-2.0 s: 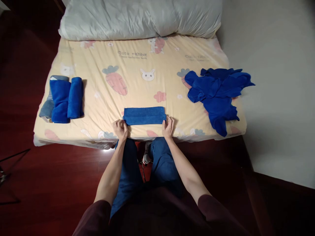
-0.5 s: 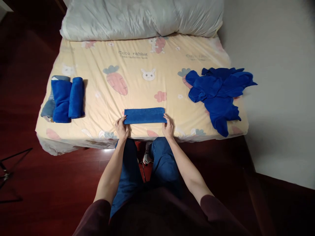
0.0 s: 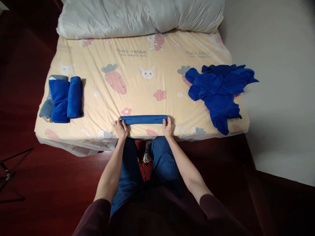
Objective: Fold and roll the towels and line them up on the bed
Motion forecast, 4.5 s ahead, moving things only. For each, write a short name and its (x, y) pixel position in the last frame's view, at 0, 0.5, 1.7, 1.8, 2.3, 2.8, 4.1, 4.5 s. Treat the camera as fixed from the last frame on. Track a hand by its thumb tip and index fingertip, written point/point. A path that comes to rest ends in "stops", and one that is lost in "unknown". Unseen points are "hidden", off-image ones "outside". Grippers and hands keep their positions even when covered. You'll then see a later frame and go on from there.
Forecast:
light blue towel: (144, 119) (143, 120) (144, 120) (144, 120) (143, 121) (142, 120) (100, 113) (56, 109)
left hand: (123, 121)/(122, 117) (121, 120)/(123, 117) (121, 121)/(123, 118) (122, 121)/(124, 118) (116, 140)/(113, 136) (131, 125)/(129, 126) (86, 113)/(89, 110) (50, 106)/(49, 96)
right hand: (164, 119)/(165, 116) (164, 119)/(165, 117) (166, 119)/(166, 118) (167, 119)/(166, 118) (170, 115)/(168, 116) (157, 125)/(155, 120) (102, 131)/(103, 123) unknown

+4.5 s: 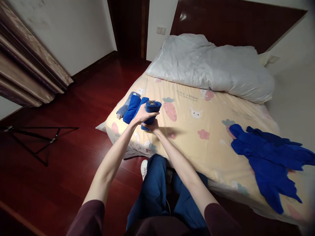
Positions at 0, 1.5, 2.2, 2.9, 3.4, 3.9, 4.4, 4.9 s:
light blue towel: (151, 114) (140, 110) stops
royal blue towel: (248, 144) (248, 144) (248, 144) (248, 144) (250, 138) (196, 148) (187, 160) (187, 168)
left hand: (160, 113)/(157, 106) (140, 106)/(129, 96) (140, 122)/(144, 114) unknown

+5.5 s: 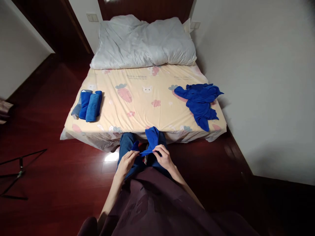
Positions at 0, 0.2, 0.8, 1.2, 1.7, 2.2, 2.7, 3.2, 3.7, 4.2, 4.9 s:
royal blue towel: (149, 144) (153, 149) (142, 156) (130, 160) (128, 162) (133, 158) (138, 157) (143, 146) (141, 85) (141, 108) (143, 114)
left hand: (136, 156)/(141, 153) (146, 163)/(148, 161) (106, 155)/(107, 155) (84, 163)/(85, 165) (69, 172)/(78, 165) (71, 162)/(73, 160) (70, 172)/(77, 163) (83, 137)/(88, 137) (75, 72)/(77, 74) (105, 120)/(109, 120) (104, 132)/(108, 129)
right hand: (155, 151)/(153, 153) (167, 152)/(165, 152) (178, 151)/(180, 153) (166, 164)/(165, 165) (181, 160)/(176, 161) (193, 144)/(191, 143) (200, 151)/(199, 150) (195, 134)/(196, 135) (197, 82)/(197, 81) (177, 110)/(177, 113) (180, 126)/(178, 126)

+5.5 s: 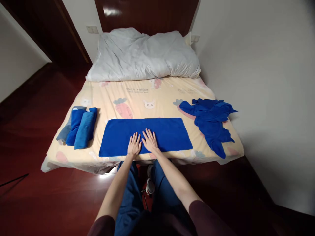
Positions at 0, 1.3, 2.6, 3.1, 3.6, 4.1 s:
left hand: (141, 141)/(141, 133) (142, 142)/(141, 134) (146, 143)/(146, 135) (119, 141)/(117, 133) (118, 140)/(115, 133) (160, 136)/(161, 130)
right hand: (143, 139)/(143, 131) (183, 135)/(186, 130) (148, 145)/(149, 138) (148, 146)/(149, 138) unknown

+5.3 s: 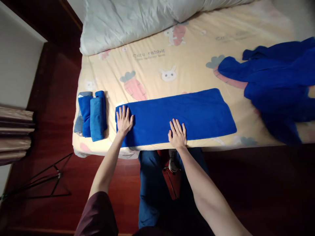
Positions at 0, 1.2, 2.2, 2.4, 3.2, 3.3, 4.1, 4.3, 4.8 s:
left hand: (132, 115)/(127, 107) (142, 128)/(139, 119) (142, 129)/(139, 119) (142, 129)/(139, 118) (142, 129)/(139, 119) (142, 129)/(139, 119) (142, 128)/(137, 119) (139, 123)/(135, 115) (130, 109)/(125, 103)
right hand: (170, 131)/(169, 121) (168, 129)/(168, 119) (206, 97)/(207, 88) (211, 94)/(210, 87) (209, 94)/(211, 87) (213, 91)/(216, 84) (220, 125)/(227, 117) stops

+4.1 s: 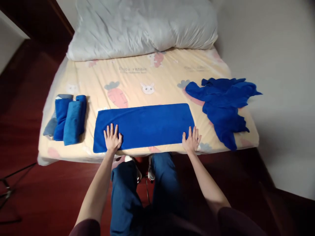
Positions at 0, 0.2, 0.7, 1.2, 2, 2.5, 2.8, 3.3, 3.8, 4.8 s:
royal blue towel: (145, 127) (145, 127) (145, 127) (145, 127) (145, 127) (145, 127) (145, 127) (145, 127) (139, 126) (147, 123)
left hand: (120, 134)/(117, 125) (118, 129)/(115, 121) (111, 116)/(106, 109) (110, 127)/(103, 120) (148, 149)/(148, 146) (148, 144)/(149, 140) (148, 144)/(149, 141) (148, 144)/(149, 141) (149, 144)/(151, 142) (149, 145)/(152, 147)
right hand: (185, 133)/(190, 127) (185, 134)/(191, 127) (185, 133)/(191, 127) (185, 134)/(191, 127) (186, 134)/(191, 127) (186, 134)/(191, 127) (178, 127)/(179, 121) (146, 108)/(145, 105) (142, 109)/(145, 107) (145, 98)/(147, 95)

